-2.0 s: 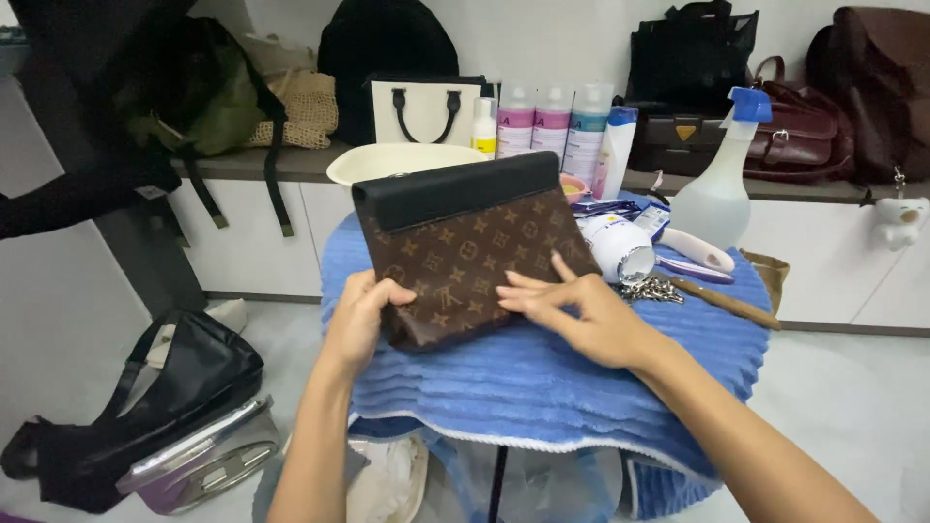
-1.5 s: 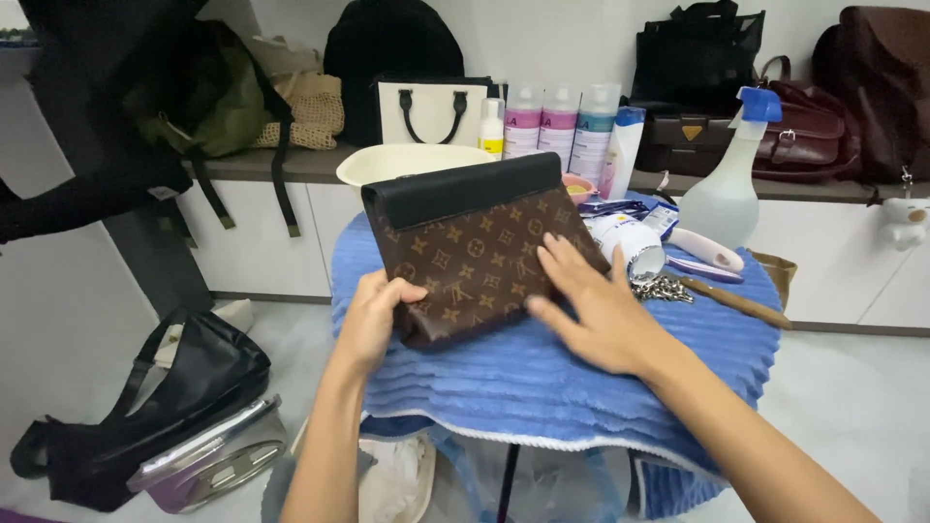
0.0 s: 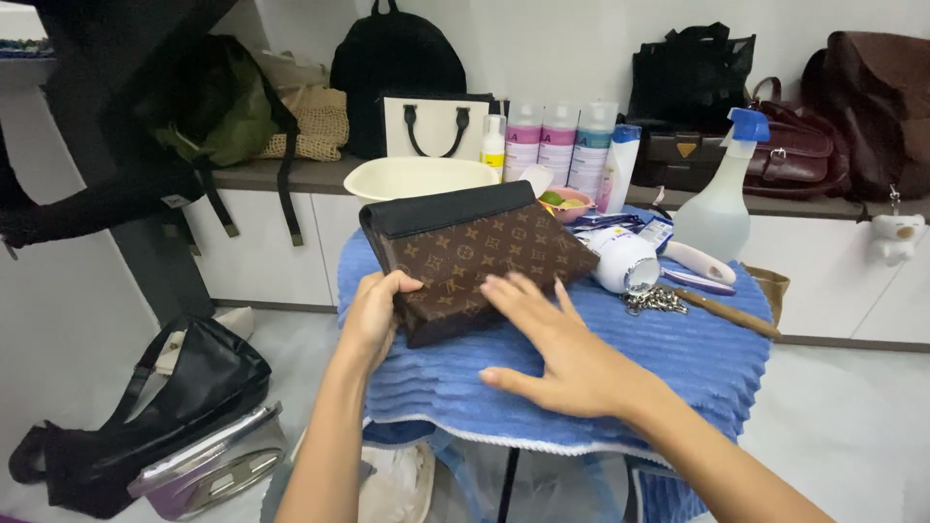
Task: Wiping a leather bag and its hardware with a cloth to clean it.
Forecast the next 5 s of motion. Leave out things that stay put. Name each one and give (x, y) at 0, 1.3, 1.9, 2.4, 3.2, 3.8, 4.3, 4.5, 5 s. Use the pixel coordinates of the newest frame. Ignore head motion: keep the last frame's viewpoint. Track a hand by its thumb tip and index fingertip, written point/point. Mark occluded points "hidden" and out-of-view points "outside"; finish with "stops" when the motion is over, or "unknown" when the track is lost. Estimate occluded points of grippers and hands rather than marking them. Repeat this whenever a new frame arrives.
left hand: (421, 280)/(431, 280) (423, 281)/(431, 286) (422, 284)/(430, 291) (421, 282)/(431, 289) (418, 282)/(426, 292) (416, 284)/(423, 295) (425, 281)/(433, 298) stops
right hand: (481, 376)/(483, 287) (524, 307)/(517, 290) (665, 240)/(657, 250) (703, 241)/(641, 268) (452, 369)/(441, 304) (437, 382)/(429, 311) (449, 346)/(448, 295) (445, 387)/(432, 329) (433, 371)/(439, 293)

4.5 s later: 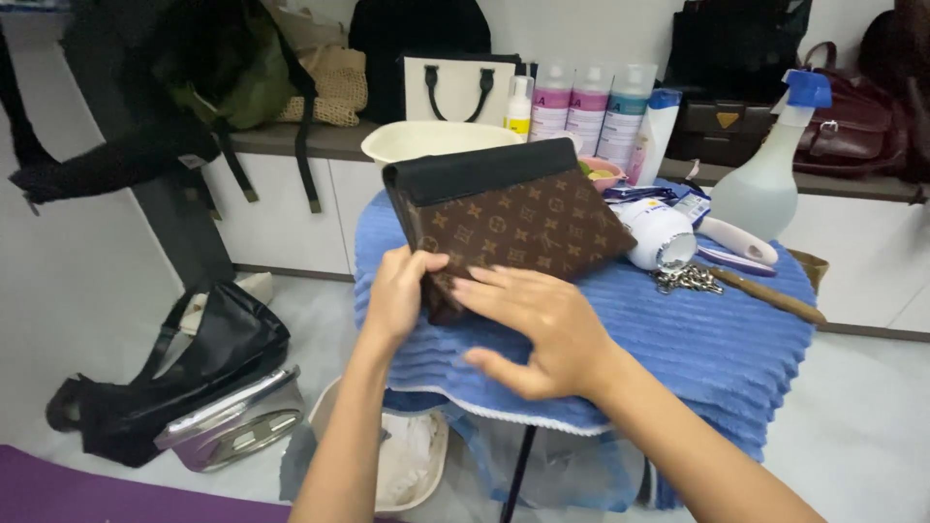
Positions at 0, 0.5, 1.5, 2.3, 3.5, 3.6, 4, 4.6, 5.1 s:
brown monogram clutch bag with black flap: (501, 225) (499, 227) (503, 227) (517, 229) (545, 215) (553, 216) (570, 232) (584, 229) (579, 230)
left hand: (446, 250)/(452, 269) (448, 248)/(454, 268) (447, 245)/(456, 270) (435, 243)/(456, 231) (584, 296)/(536, 225) (582, 306)/(542, 202) (607, 162)/(616, 158) (573, 155)/(595, 162) (555, 178)/(565, 149)
right hand: (467, 360)/(455, 299) (454, 343)/(463, 262) (486, 313)/(488, 257) (480, 410)/(472, 291) (582, 288)/(578, 244) (595, 291)/(592, 247) (638, 259)/(633, 246) (689, 285)/(673, 252) (696, 294)/(682, 248)

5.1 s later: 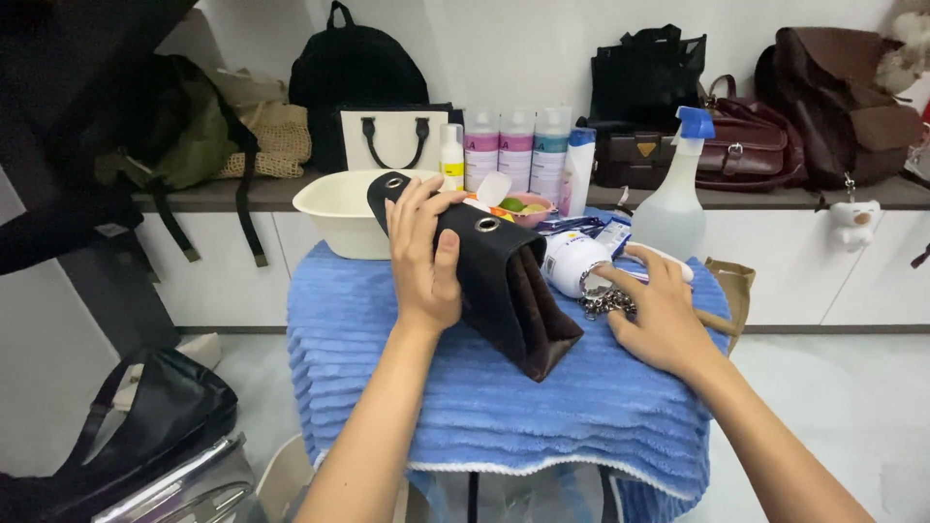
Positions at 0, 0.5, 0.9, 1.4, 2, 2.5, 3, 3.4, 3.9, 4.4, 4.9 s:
brown monogram clutch bag with black flap: (482, 273) (484, 274) (483, 271) (486, 270) (487, 264) (490, 269) (492, 264) (484, 263) (491, 268) (491, 265) (502, 270)
left hand: (450, 227)/(463, 198) (450, 227)/(464, 195) (447, 225)/(463, 193) (444, 224)/(461, 192) (482, 258)/(483, 202) (482, 251)/(484, 201) (479, 244)/(487, 200) (467, 243)/(479, 202) (488, 239)/(491, 199) (480, 241)/(485, 201) (525, 195)/(518, 209)
right hand: (615, 317)/(598, 275) (627, 313)/(608, 282) (627, 315)/(608, 288) (547, 331)/(535, 272) (522, 345)/(516, 282) (529, 400)/(530, 346) (512, 374)/(541, 260) (494, 408)/(524, 302) (522, 446)/(534, 349) (531, 367)/(526, 268) (546, 405)/(566, 282)

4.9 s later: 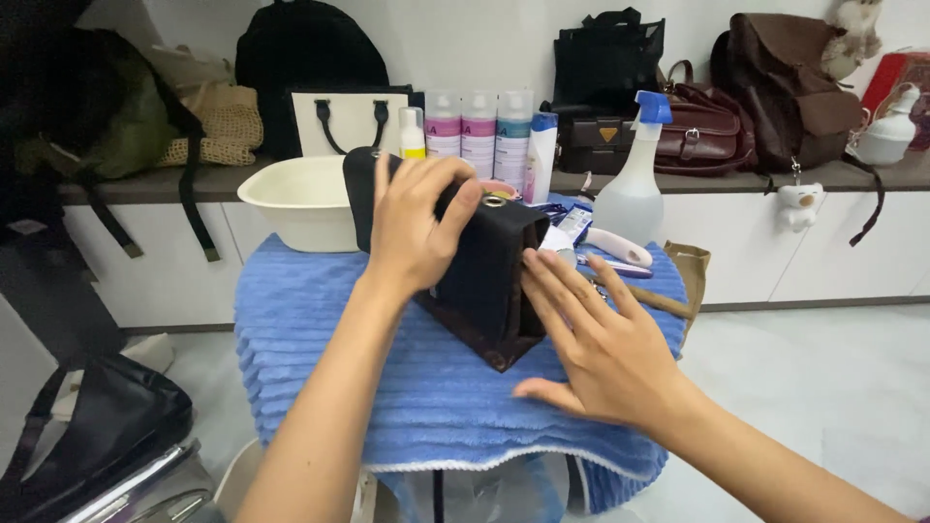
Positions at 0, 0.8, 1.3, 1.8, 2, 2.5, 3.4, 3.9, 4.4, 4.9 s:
left hand: (478, 183)/(474, 198) (484, 166)/(503, 188) (475, 167)/(467, 206) (478, 154)/(486, 190) (479, 157)/(463, 207) (486, 163)/(508, 188) (482, 161)/(504, 186) (486, 164)/(509, 189) stops
right hand: (505, 398)/(524, 272) (523, 431)/(513, 346) (474, 368)/(530, 303) (452, 358)/(502, 237) (452, 353)/(495, 246) (424, 363)/(492, 260) (462, 351)/(502, 237) (485, 427)/(500, 306) (510, 424)/(509, 326) (518, 413)/(510, 306)

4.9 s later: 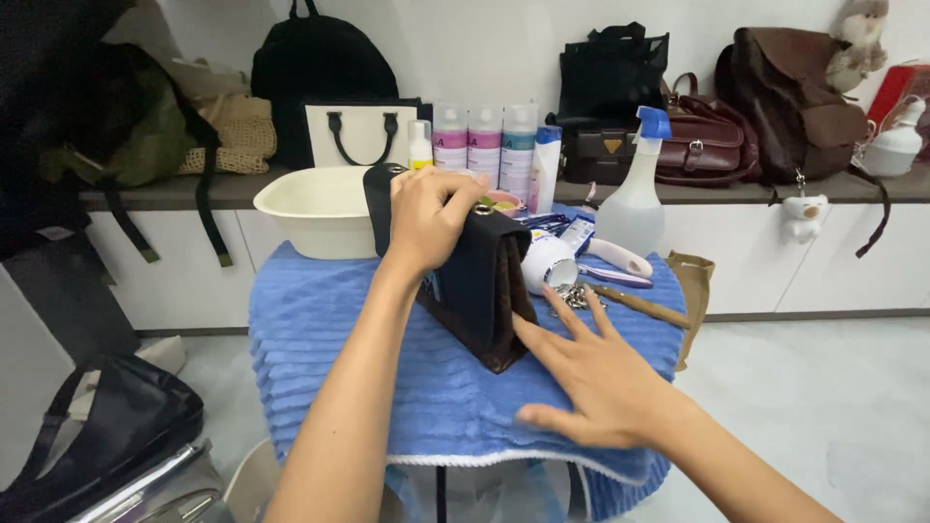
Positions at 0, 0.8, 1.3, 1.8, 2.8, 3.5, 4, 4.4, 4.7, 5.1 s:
left hand: (483, 179)/(512, 200) (486, 179)/(516, 198) (488, 177)/(515, 200) (483, 183)/(454, 223) (493, 187)/(515, 205) (488, 183)/(513, 202) (497, 187)/(495, 216) (495, 179)/(460, 209) (489, 180)/(448, 204) (484, 187)/(472, 212)
right hand: (514, 416)/(508, 314) (453, 384)/(524, 275) (470, 434)/(513, 314) (530, 380)/(509, 333) (486, 416)/(486, 354) (556, 366)/(535, 329) (502, 364)/(523, 261) (518, 394)/(530, 332) (510, 359)/(520, 282) (515, 382)/(508, 310)

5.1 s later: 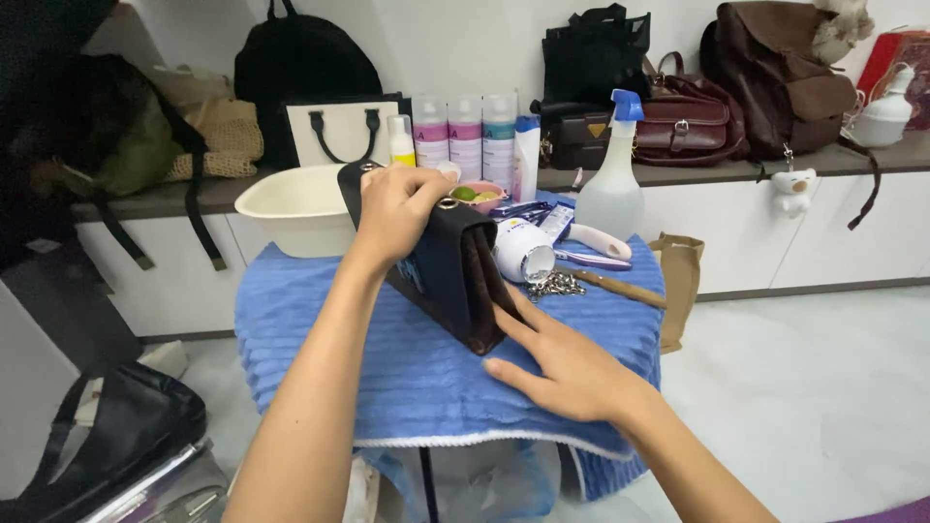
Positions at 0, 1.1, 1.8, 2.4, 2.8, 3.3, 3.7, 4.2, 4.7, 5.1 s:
brown monogram clutch bag with black flap: (430, 259) (355, 293) (366, 302) (370, 315) (365, 316) (398, 309) (363, 311) (339, 279) stops
left hand: (449, 181)/(438, 206) (267, 284)/(323, 299) (227, 277)/(216, 250) (306, 279)/(259, 271) (313, 273)/(305, 243) (426, 319)/(387, 243) (391, 357)/(379, 282) (298, 284)/(269, 262) (305, 306)/(276, 291) (305, 311)/(287, 305)
right hand: (480, 368)/(476, 299) (381, 379)/(410, 296) (426, 298)/(410, 307) (362, 197)/(372, 214) (417, 223)/(396, 246) (432, 244)/(419, 235) (432, 246)/(438, 238) (554, 258)/(553, 254) (545, 281)/(531, 268) (544, 284)/(525, 275)

